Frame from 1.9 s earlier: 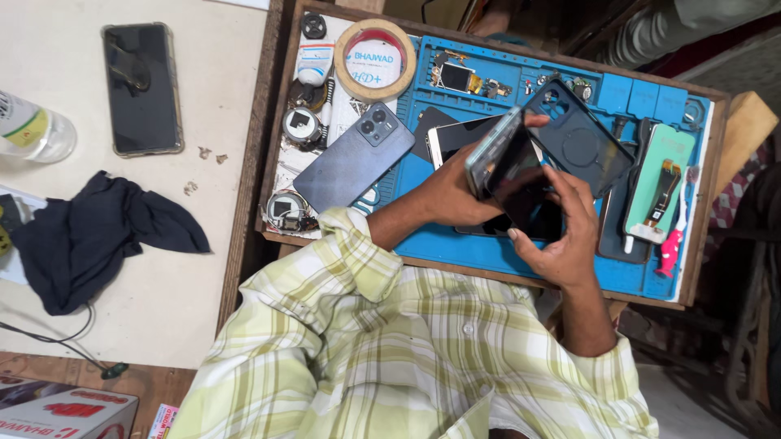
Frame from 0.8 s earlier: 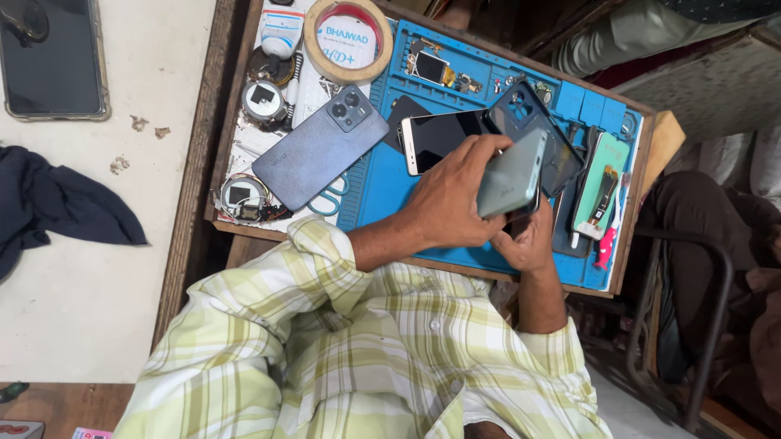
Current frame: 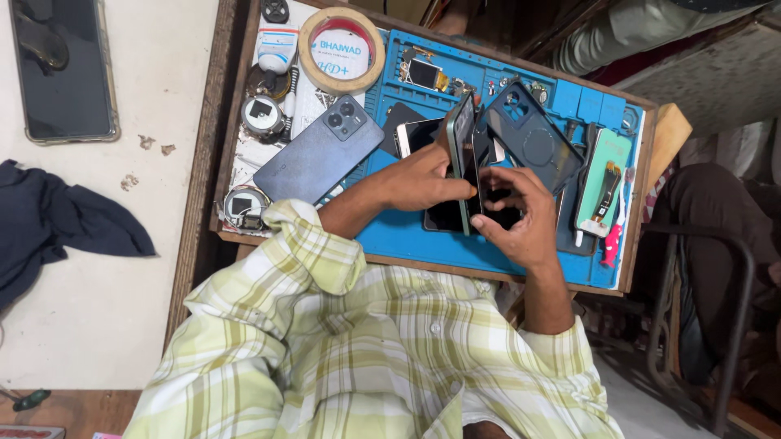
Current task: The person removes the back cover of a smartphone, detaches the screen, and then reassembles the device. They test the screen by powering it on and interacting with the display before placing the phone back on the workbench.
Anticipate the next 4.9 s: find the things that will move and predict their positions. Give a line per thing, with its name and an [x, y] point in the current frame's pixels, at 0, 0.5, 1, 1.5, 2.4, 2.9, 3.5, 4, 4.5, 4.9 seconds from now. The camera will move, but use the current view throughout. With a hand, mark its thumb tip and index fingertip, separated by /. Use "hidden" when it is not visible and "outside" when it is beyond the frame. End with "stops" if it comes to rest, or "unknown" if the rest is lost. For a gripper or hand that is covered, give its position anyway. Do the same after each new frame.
mint green smartphone body: [459, 159] [511, 173] [512, 204] [494, 196] [424, 146] [441, 151] [441, 149] [444, 149] [444, 147] [440, 142]
black phone screen panel with blue backing: [478, 165] [533, 178] [542, 207] [514, 194] [453, 147] [468, 170] [460, 165] [464, 167] [483, 166] [460, 148]
left hand: [470, 193]/[478, 106] [505, 235]/[523, 129] [495, 230]/[537, 154] [493, 213]/[513, 145] [472, 172]/[431, 100] [457, 209]/[474, 115] [444, 200]/[466, 109] [448, 198]/[466, 103] [457, 198]/[466, 111] [470, 174]/[448, 110]
right hand: [473, 217]/[489, 171] [489, 230]/[505, 177] [490, 224]/[502, 184] [480, 221]/[485, 161] [473, 177]/[490, 139] [453, 227]/[485, 152] [449, 227]/[492, 158] [455, 224]/[489, 156] [445, 215]/[496, 127] [465, 201]/[482, 142]

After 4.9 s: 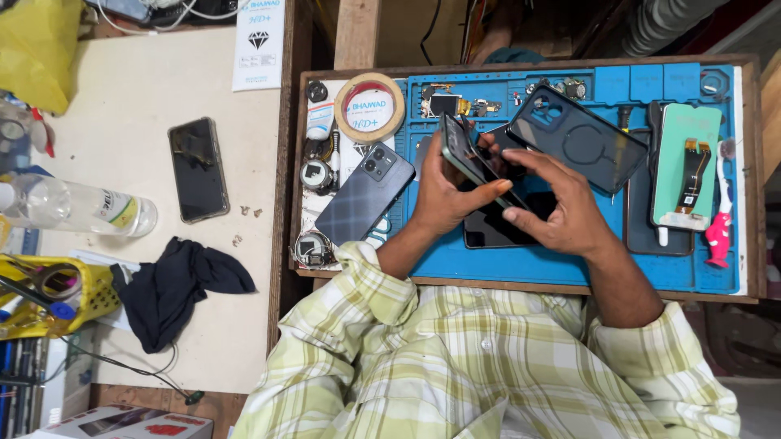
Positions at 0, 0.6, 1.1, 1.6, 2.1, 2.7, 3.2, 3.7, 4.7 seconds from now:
mint green smartphone body: [469, 163] [494, 154] [505, 149] [493, 144] [482, 138] [527, 193] [517, 152] [489, 133] [496, 130]
black phone screen panel with blue backing: [491, 165] [516, 146] [538, 144] [521, 139] [514, 131] [571, 146] [542, 90] [513, 74] [521, 70]
left hand: [503, 188]/[473, 131] [517, 159]/[479, 117] [528, 145]/[483, 117] [502, 131]/[477, 119] [478, 125]/[466, 123] [495, 141]/[527, 162] [458, 123]/[526, 137] [437, 116]/[504, 123] [440, 115]/[509, 124]
right hand: [507, 215]/[512, 154] [540, 185]/[527, 153] [554, 180]/[534, 147] [551, 193]/[536, 147] [556, 173]/[560, 160] [634, 139]/[658, 127] [550, 98]/[582, 39] [515, 88]/[516, 72] [524, 83]/[521, 76]

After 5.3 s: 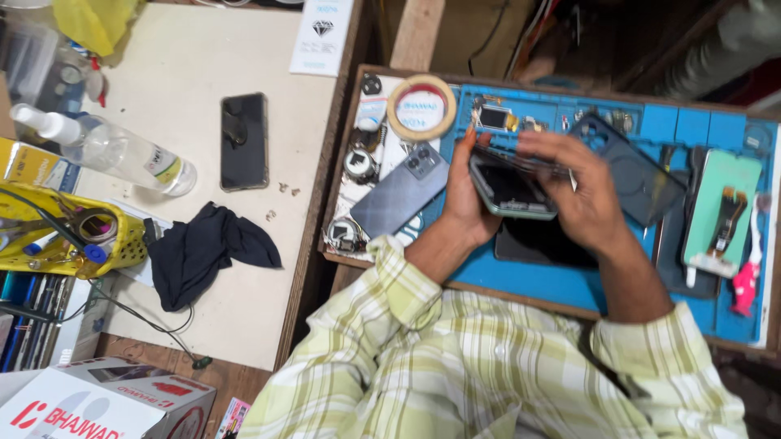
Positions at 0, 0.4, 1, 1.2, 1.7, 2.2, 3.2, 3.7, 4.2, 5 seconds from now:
mint green smartphone body: [509, 189] [481, 217] [473, 232] [477, 229] [524, 205] [533, 184] [504, 171] [504, 168] [498, 167] [509, 174]
black phone screen panel with blue backing: [515, 168] [480, 192] [482, 214] [486, 218] [542, 199] [547, 182] [519, 166] [517, 163] [511, 161] [521, 164]
green-backed spare display with flex cable: [720, 213] [720, 213] [720, 213] [720, 213] [720, 213] [720, 213] [721, 207] outside outside [704, 195]
left hand: [467, 131]/[502, 132] [431, 159]/[458, 139] [466, 198]/[453, 151] [473, 201]/[460, 156] [535, 181]/[504, 130] [566, 170]/[527, 115] [526, 137]/[495, 98] [524, 135]/[494, 97] [515, 136]/[487, 98] [532, 148]/[502, 94]
right hand: [541, 172]/[526, 149] [431, 18]/[391, 4] [450, 72]/[453, 102] [597, 83]/[597, 93] [548, 274]/[569, 201] [546, 245]/[568, 192] [675, 242]/[734, 221] outside outside [634, 233]/[683, 205]

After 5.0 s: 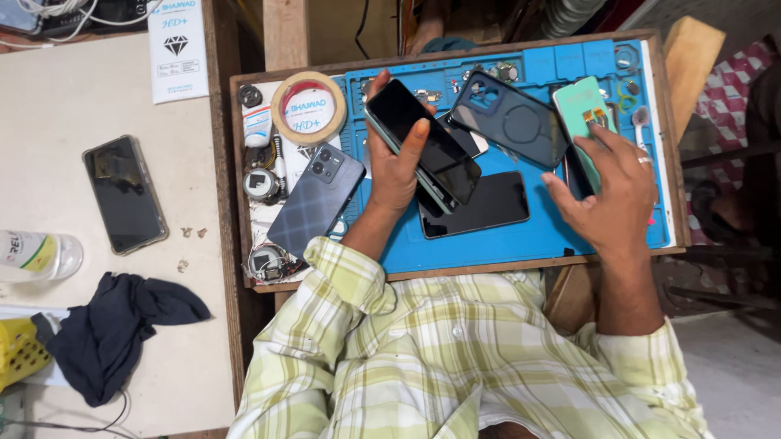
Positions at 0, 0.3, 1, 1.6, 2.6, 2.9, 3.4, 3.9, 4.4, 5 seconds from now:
mint green smartphone body: [415, 152] [419, 147] [427, 149] [424, 143] [485, 141] [490, 148] [501, 161] [501, 165] stops
black phone screen panel with blue backing: [423, 140] [433, 140] [441, 151] [453, 156] [517, 136] [521, 144] [535, 161] [533, 165] stops
left hand: [427, 123]/[384, 73] [451, 140]/[392, 77] [447, 162]/[387, 75] [453, 197]/[422, 87] [527, 192]/[493, 97] [523, 195]/[502, 103] [531, 213]/[521, 117] [528, 221]/[522, 122] stops
right hand: [545, 176]/[578, 139] [452, 212]/[456, 136] [448, 222]/[465, 142] [457, 217]/[468, 142] [454, 201]/[451, 170] [496, 206]/[534, 126] [555, 175]/[543, 169] [558, 169]/[537, 171] [554, 175]/[540, 178] [543, 210]/[542, 202]

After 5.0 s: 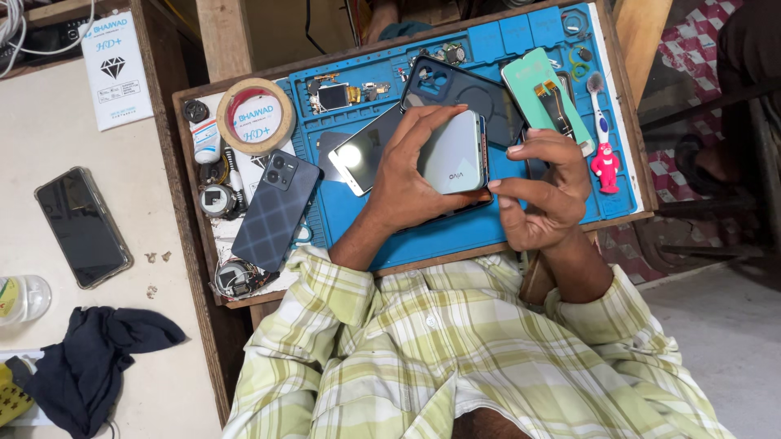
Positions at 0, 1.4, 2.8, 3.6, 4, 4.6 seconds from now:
black phone screen panel with blue backing: [484, 152] [472, 156] [451, 86] [433, 95] [428, 103] [432, 95]
left hand: [486, 200]/[464, 107] [486, 183]/[440, 101] [354, 105]/[457, 100] [348, 116]/[460, 103] [352, 118]/[453, 112] [360, 116]/[465, 111]
right hand: [499, 193]/[498, 185] [487, 166]/[492, 154] [505, 70]/[513, 46] [473, 57]/[472, 40] [459, 67]/[467, 45] [458, 43]/[467, 37]

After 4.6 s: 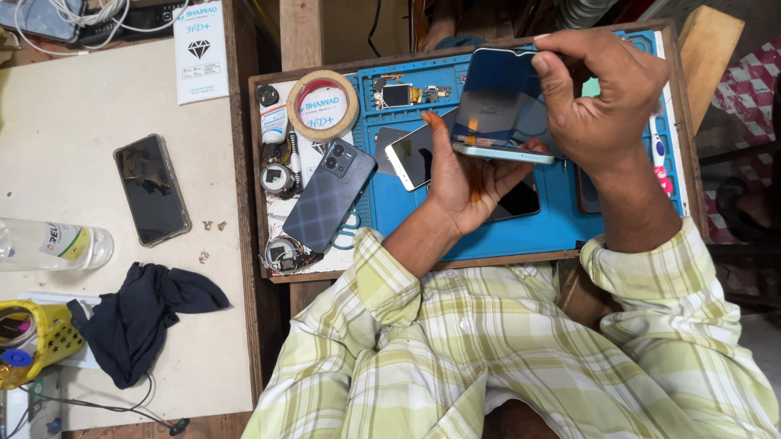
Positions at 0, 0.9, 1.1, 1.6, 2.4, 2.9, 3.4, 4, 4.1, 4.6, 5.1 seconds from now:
mint green smartphone body: [500, 151] [500, 144] [500, 143] [495, 144] [495, 143] [493, 144] [492, 145] [493, 145] [493, 144] [486, 154] [467, 143]
black phone screen panel with blue backing: [503, 98] [506, 91] [506, 90] [502, 93] [499, 92] [498, 94] [498, 98] [499, 96] [499, 96] [498, 121] [470, 133]
left hand: [421, 116]/[521, 122] [424, 111]/[517, 122] [424, 112]/[515, 120] [421, 111]/[514, 119] [422, 109]/[512, 117] [419, 110]/[510, 116] [419, 110]/[510, 117] [418, 112]/[508, 117] [419, 110]/[507, 116] [405, 108]/[472, 112] [423, 100]/[427, 56]
right hand: [537, 51]/[546, 46] [540, 47]/[542, 43] [544, 46]/[542, 40] [553, 55]/[541, 49] [541, 61]/[533, 45] [544, 66]/[531, 49] [536, 68]/[532, 50] [547, 63]/[536, 49] [546, 62]/[536, 48] [534, 135]/[529, 125] [528, 184]/[529, 153]

